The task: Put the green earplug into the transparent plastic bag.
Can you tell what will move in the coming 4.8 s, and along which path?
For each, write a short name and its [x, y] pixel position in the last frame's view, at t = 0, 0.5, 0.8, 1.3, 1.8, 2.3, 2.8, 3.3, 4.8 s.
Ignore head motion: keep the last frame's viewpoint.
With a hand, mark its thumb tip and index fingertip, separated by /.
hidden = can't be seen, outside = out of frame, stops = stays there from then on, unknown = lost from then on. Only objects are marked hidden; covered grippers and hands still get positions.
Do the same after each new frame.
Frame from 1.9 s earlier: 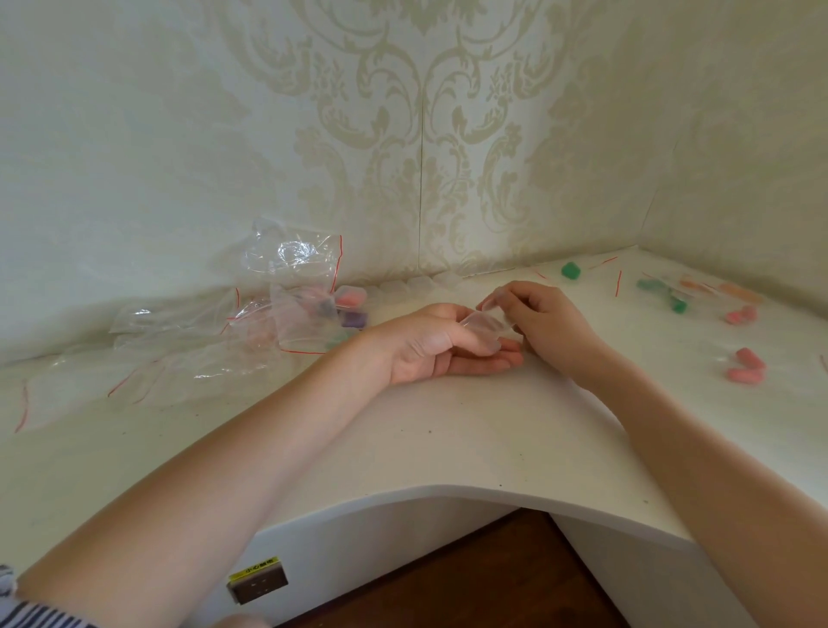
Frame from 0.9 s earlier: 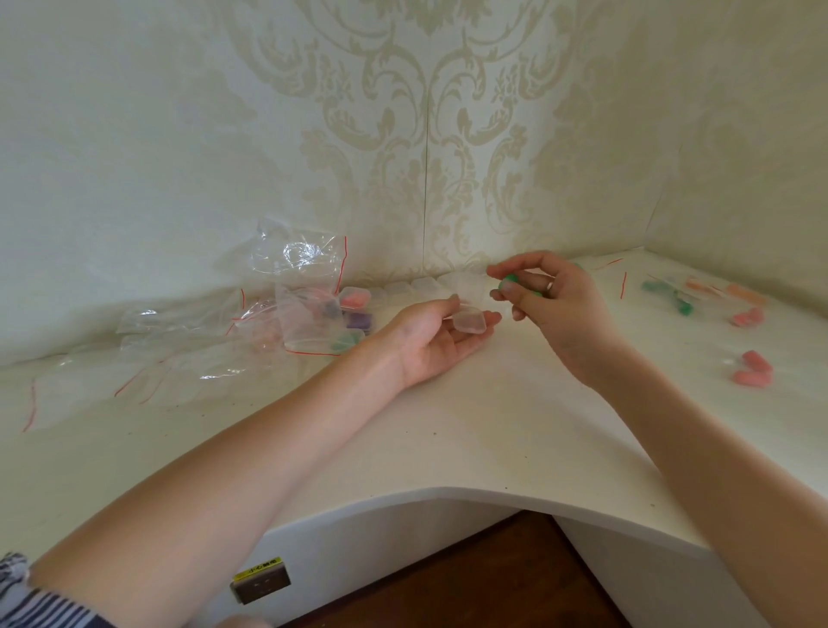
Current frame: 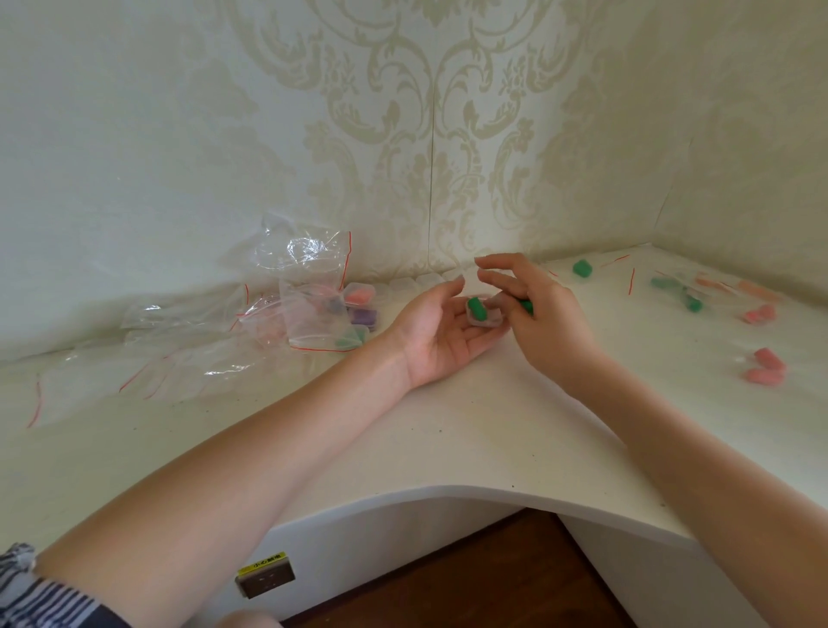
small clear plastic case: [484, 312] [484, 319] [465, 314] [473, 312] [483, 318] [485, 310] [457, 321] [449, 322] [352, 295]
green foam earplug: [477, 308] [476, 319] [458, 316] [465, 313] [477, 316] [479, 307] [449, 320] [445, 320] [347, 296]
green foam earplug: [527, 306] [523, 313] [551, 337] [522, 355] [498, 309] [491, 314] [457, 328] [453, 325] [354, 296]
left hand: [469, 287]/[499, 301] [479, 310]/[498, 311] [477, 320]/[480, 298] [472, 300]/[482, 304] [484, 310]/[493, 308] [484, 291]/[494, 302] [459, 270]/[487, 296] [465, 309]/[474, 279] [485, 318]/[494, 324]
right hand: [512, 300]/[477, 262] [514, 287]/[497, 271] [537, 298]/[517, 294] [517, 365]/[511, 354] [494, 318]/[493, 308] [508, 280]/[498, 275] [503, 283]/[488, 263] [476, 323]/[458, 318] [646, 308]/[642, 297]

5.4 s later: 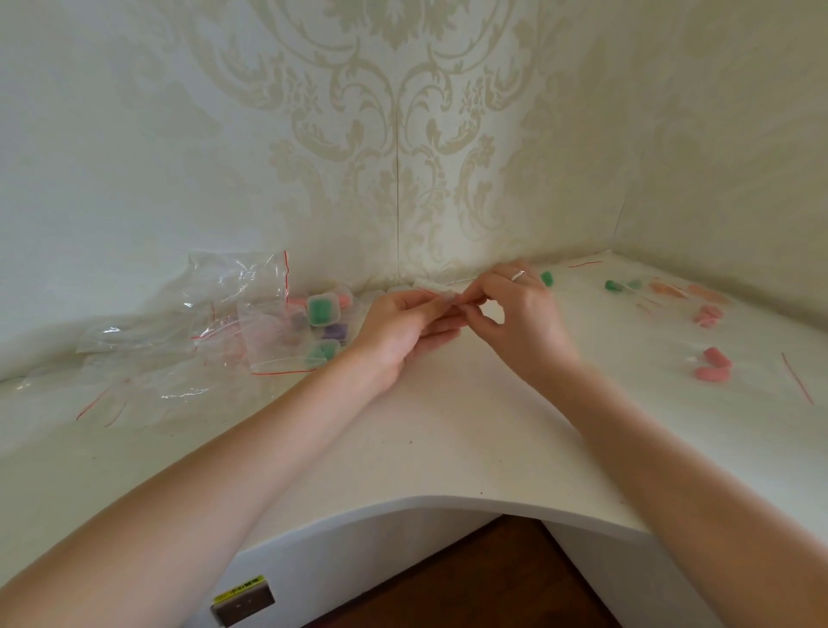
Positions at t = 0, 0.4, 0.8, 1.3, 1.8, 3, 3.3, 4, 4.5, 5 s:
pair of green earplugs: hidden hidden hidden hidden hidden [445, 284] [449, 289] [458, 304] [457, 305] [484, 281]
clear zip bag with red seal: [462, 298] [448, 300] [453, 306] [456, 300] [458, 305] [474, 290] [472, 293] [467, 306] [465, 302] [441, 283]
left hand: [454, 297]/[461, 304] [453, 299]/[448, 305] [450, 299]/[455, 314] [453, 292]/[455, 320] [448, 287]/[458, 320] [436, 294]/[439, 294] [437, 296]/[433, 295] [441, 304]/[426, 297] [441, 305]/[421, 300] [406, 278]/[407, 270]
right hand: [468, 304]/[466, 303] [462, 317]/[467, 318] [461, 309]/[471, 327] [468, 295]/[470, 323] [463, 287]/[471, 316] [471, 308]/[460, 255] [466, 289]/[455, 278] [455, 300]/[447, 301] [450, 307]/[445, 300] [496, 275]/[480, 277]

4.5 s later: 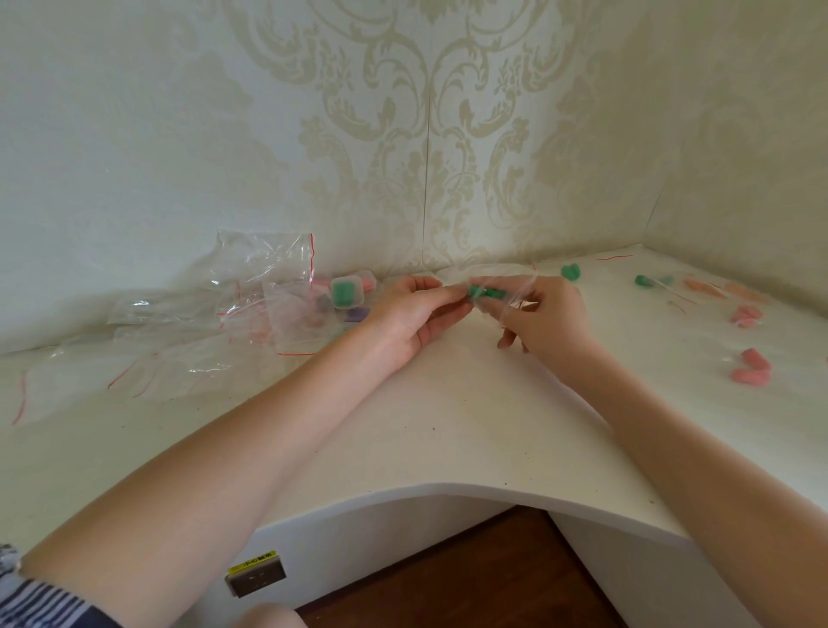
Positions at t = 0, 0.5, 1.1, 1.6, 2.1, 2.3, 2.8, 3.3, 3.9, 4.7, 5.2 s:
pair of green earplugs: [486, 293] [515, 270] [534, 298] [524, 313] [522, 308] [522, 306] [521, 306] [520, 306] [518, 303] [516, 298] [490, 307]
clear zip bag with red seal: [495, 290] [472, 269] [293, 239] [284, 276] stops
small clear plastic case: hidden hidden hidden hidden [444, 303] [465, 306] [484, 299] [484, 302] [471, 292] [453, 291] [463, 310]
left hand: [467, 293]/[448, 287] [433, 264]/[434, 256] [243, 213]/[273, 183] [446, 313]/[459, 279] [456, 312]/[453, 289] [474, 319]/[483, 281] [493, 319]/[498, 269] [482, 315]/[492, 244] [480, 308]/[479, 284] [457, 270]/[467, 272] [473, 278]/[454, 287]
right hand: [477, 295]/[472, 289] [526, 264]/[510, 265] [530, 291]/[530, 285] [541, 335]/[524, 309] [491, 294]/[493, 310] [469, 296]/[487, 304] [481, 291]/[496, 318] [467, 299]/[491, 299] [489, 281]/[482, 295] [514, 287]/[475, 271] [485, 293]/[480, 290]

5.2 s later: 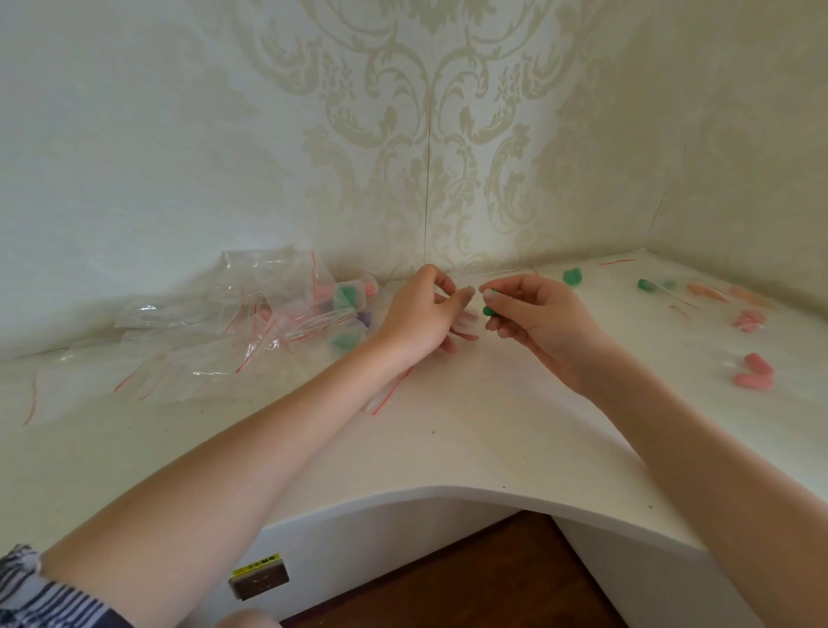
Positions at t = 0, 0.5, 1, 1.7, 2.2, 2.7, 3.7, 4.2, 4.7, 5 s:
pair of green earplugs: [490, 311] [477, 317] [478, 321] [474, 331] [471, 325] [473, 330] [451, 313] [400, 286] [401, 337] [401, 337]
small clear plastic case: [463, 315] [473, 314] [476, 321] [472, 328] [471, 323] [471, 326] [453, 312] [401, 286] [401, 337] [401, 337]
left hand: [474, 283]/[455, 291] [477, 291]/[472, 297] [478, 302]/[480, 300] [476, 327]/[492, 309] [463, 312]/[495, 310] [479, 329]/[497, 308] [465, 314]/[475, 280] [413, 257]/[412, 247] [382, 287]/[396, 279] [374, 296]/[383, 274]
right hand: [485, 297]/[480, 295] [477, 304]/[479, 306] [482, 306]/[484, 296] [489, 296]/[468, 289] [493, 295]/[475, 285] [492, 299]/[472, 287] [527, 304]/[489, 290] [539, 305]/[499, 292] [607, 294]/[579, 278] [662, 311]/[652, 286]

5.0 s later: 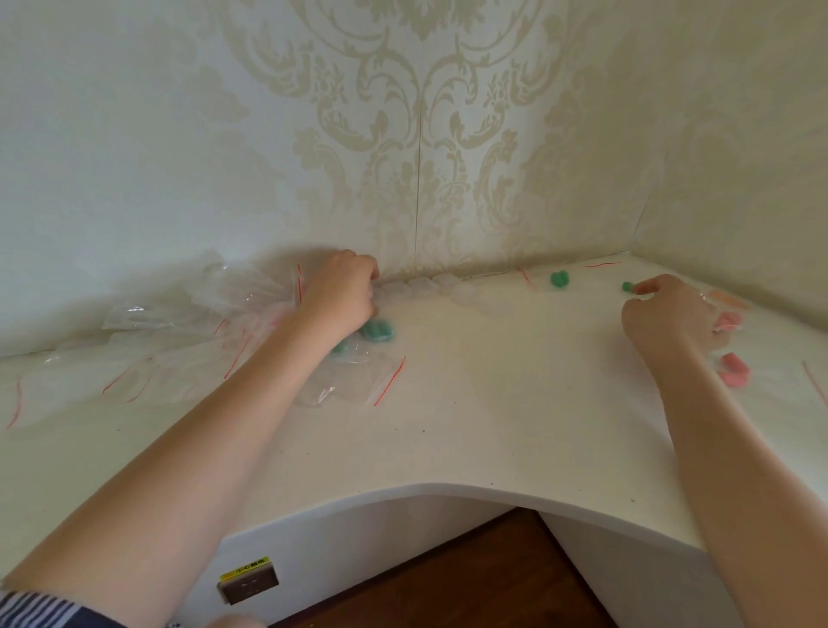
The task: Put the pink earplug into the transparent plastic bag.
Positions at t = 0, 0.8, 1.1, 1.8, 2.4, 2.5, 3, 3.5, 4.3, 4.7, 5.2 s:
pair of pink earplugs: [727, 321] hidden hidden [505, 270] [464, 283] [460, 280] hidden hidden hidden hidden hidden
clear zip bag with red seal: [719, 320] [653, 311] [637, 307] [509, 286] [478, 285] [474, 284] [473, 295] [477, 295] [477, 290] [476, 297] [490, 293]
left hand: [365, 298]/[373, 276] [408, 310]/[405, 295] [413, 311]/[419, 295] [481, 287]/[467, 291] [472, 293]/[471, 299] [472, 292]/[466, 303] [474, 292]/[470, 312] [480, 275]/[472, 297] [472, 271]/[478, 288] [471, 284]/[471, 300] [465, 291]/[461, 317]
right hand: [645, 312]/[635, 288] [685, 325]/[672, 312] [629, 315]/[641, 307] [510, 287]/[506, 277] [469, 310]/[473, 295] [472, 309]/[467, 296] [486, 288]/[488, 296] [484, 283]/[484, 303] [480, 279]/[493, 302] [483, 283]/[488, 299] [518, 274]/[525, 282]

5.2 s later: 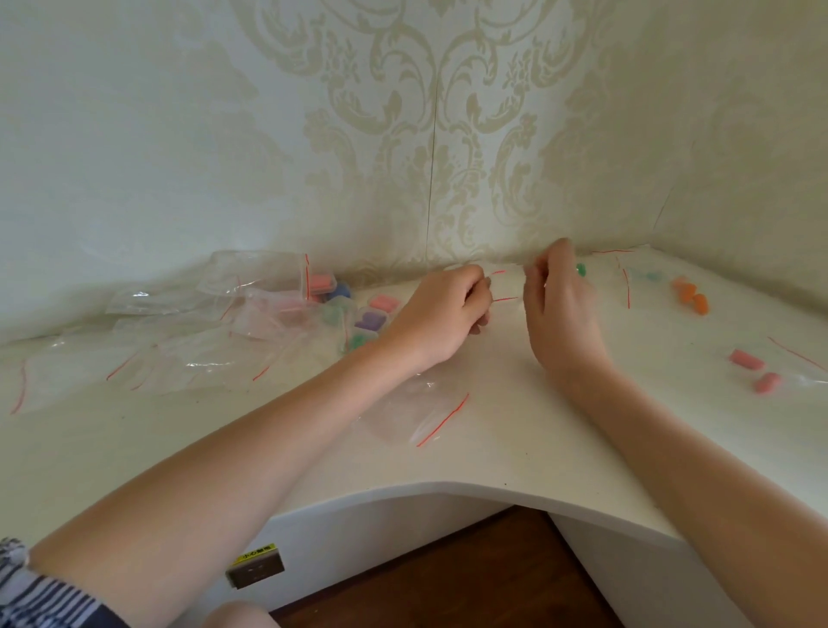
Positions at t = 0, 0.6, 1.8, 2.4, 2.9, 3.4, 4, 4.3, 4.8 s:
pair of pink earplugs: hidden [486, 260] [519, 279] [531, 299] [541, 316] hidden hidden hidden hidden
clear zip bag with red seal: [506, 285] [519, 282] [378, 244] [334, 264] stops
small clear plastic case: hidden hidden hidden [430, 294] [428, 299] [484, 293] [483, 298] [480, 290] [482, 284]
left hand: [478, 283]/[474, 310] [490, 249]/[470, 258] [327, 206]/[331, 198] [434, 297]/[436, 291] [444, 309]/[444, 293] [485, 313]/[509, 259] [494, 319]/[488, 254] [487, 324]/[491, 250] [498, 322]/[480, 273]
right hand: [535, 265]/[542, 274] [496, 281]/[494, 250] [522, 277]/[504, 286] [554, 331]/[529, 313] [537, 309]/[528, 302] [488, 274]/[497, 291] [478, 297]/[476, 270] [494, 269]/[488, 304] [506, 290]/[483, 295]

